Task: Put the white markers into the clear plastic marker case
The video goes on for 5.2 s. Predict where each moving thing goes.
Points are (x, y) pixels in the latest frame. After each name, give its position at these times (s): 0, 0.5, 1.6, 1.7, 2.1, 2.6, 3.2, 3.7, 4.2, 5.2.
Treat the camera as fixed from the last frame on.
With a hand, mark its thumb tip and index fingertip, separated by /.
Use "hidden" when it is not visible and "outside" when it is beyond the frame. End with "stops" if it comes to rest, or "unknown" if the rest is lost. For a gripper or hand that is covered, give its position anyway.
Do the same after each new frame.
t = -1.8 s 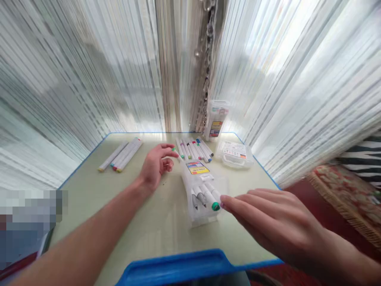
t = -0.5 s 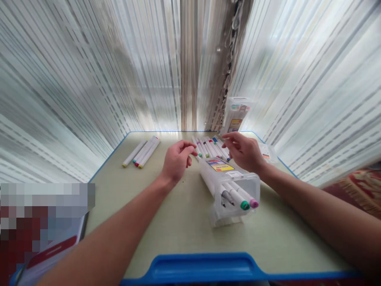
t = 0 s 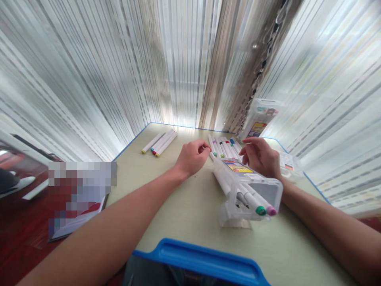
white marker with yellow ends: (167, 144) (167, 144) (183, 138) (184, 137) (181, 136) (200, 126) (219, 140) (228, 141) (232, 141) (256, 126)
left hand: (209, 149)/(211, 154) (189, 137)/(193, 139) (179, 143)/(177, 139) (179, 143)/(180, 140) (179, 143)/(181, 143) (202, 135)/(202, 130) (212, 148)/(216, 142) (213, 147)/(222, 141) (216, 144)/(216, 143) (222, 136)/(222, 132)
right hand: (247, 146)/(243, 144) (245, 149)/(240, 147) (242, 151)/(239, 149) (240, 151)/(238, 150) (240, 151)/(240, 150) (241, 151)/(240, 149) (246, 146)/(242, 141) (245, 148)/(244, 136) (251, 141)/(249, 144) (293, 131)/(284, 131)

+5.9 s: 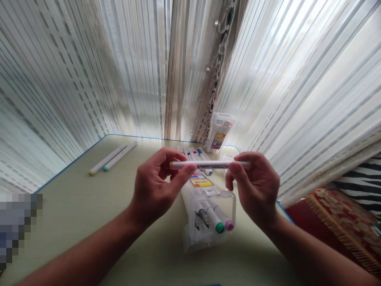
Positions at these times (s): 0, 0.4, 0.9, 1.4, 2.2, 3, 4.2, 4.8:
white marker with yellow ends: (210, 164) (208, 159) (209, 161) (208, 161) (207, 161) (203, 160) (205, 159) (206, 157)
left hand: (195, 168)/(187, 163) (179, 154)/(189, 154) (175, 152)/(186, 156) (175, 153)/(184, 157) (174, 155)/(182, 155) (178, 157)/(180, 156) (183, 154)/(185, 156) (175, 153)/(184, 154)
right hand: (231, 164)/(237, 164) (247, 156)/(234, 158) (251, 157)/(237, 161) (251, 157)/(236, 161) (247, 155)/(236, 160) (236, 159)/(231, 160) (235, 158)/(228, 157) (244, 154)/(230, 153)

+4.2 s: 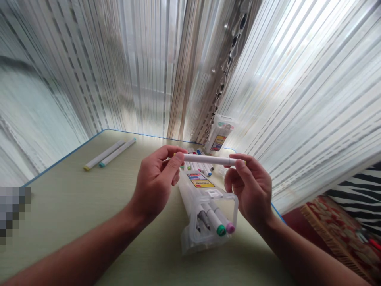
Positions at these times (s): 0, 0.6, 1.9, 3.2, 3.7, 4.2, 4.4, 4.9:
left hand: (187, 153)/(189, 155) (179, 152)/(187, 154) (195, 162)/(190, 162) (182, 157)/(189, 156) (192, 161)/(192, 162) (194, 162)/(193, 165) (189, 158)/(192, 162) (182, 158)/(191, 161)
right hand: (238, 161)/(231, 159) (247, 157)/(233, 156) (230, 165)/(228, 163) (240, 158)/(231, 161) (233, 162)/(229, 163) (231, 163)/(230, 167) (235, 163)/(230, 166) (240, 162)/(231, 165)

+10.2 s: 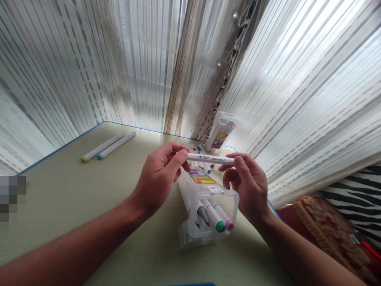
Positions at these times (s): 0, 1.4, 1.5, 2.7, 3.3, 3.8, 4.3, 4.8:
white marker with yellow ends: (210, 159) (205, 154) (206, 154) (224, 158) (236, 190) (255, 243) (207, 202) (203, 197)
left hand: (189, 151)/(190, 155) (181, 149)/(184, 148) (179, 147)/(182, 146) (169, 139)/(178, 148) (173, 145)/(180, 151) (175, 147)/(181, 152) stops
right hand: (238, 157)/(228, 160) (230, 164)/(230, 154) (228, 166)/(229, 153) (273, 164)/(258, 161) unknown

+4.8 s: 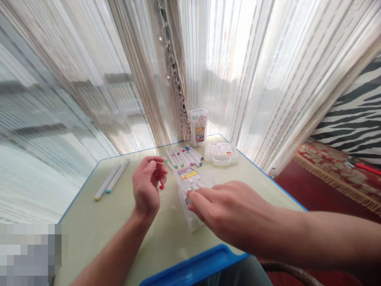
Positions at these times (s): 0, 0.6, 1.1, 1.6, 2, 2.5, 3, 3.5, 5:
white marker with yellow ends: (189, 188) (190, 197) stops
white marker with red ends: (161, 184) (161, 184) (161, 178) (160, 173) (157, 168) (178, 153) (186, 159) (183, 158) (182, 158)
left hand: (156, 162)/(163, 163) (155, 163)/(163, 164) (165, 165)/(170, 168) (163, 174)/(156, 174) (153, 175)/(151, 179) (168, 165)/(168, 164) (174, 169)/(173, 166) (173, 164)/(173, 165) (168, 161)/(170, 160)
right hand: (199, 209)/(200, 212) (212, 171)/(220, 187) (204, 142)/(201, 149) (207, 146)/(200, 154) (205, 147)/(200, 155) (205, 147)/(198, 150) (199, 151)/(198, 151) (200, 150)/(200, 148) (198, 153)/(198, 152)

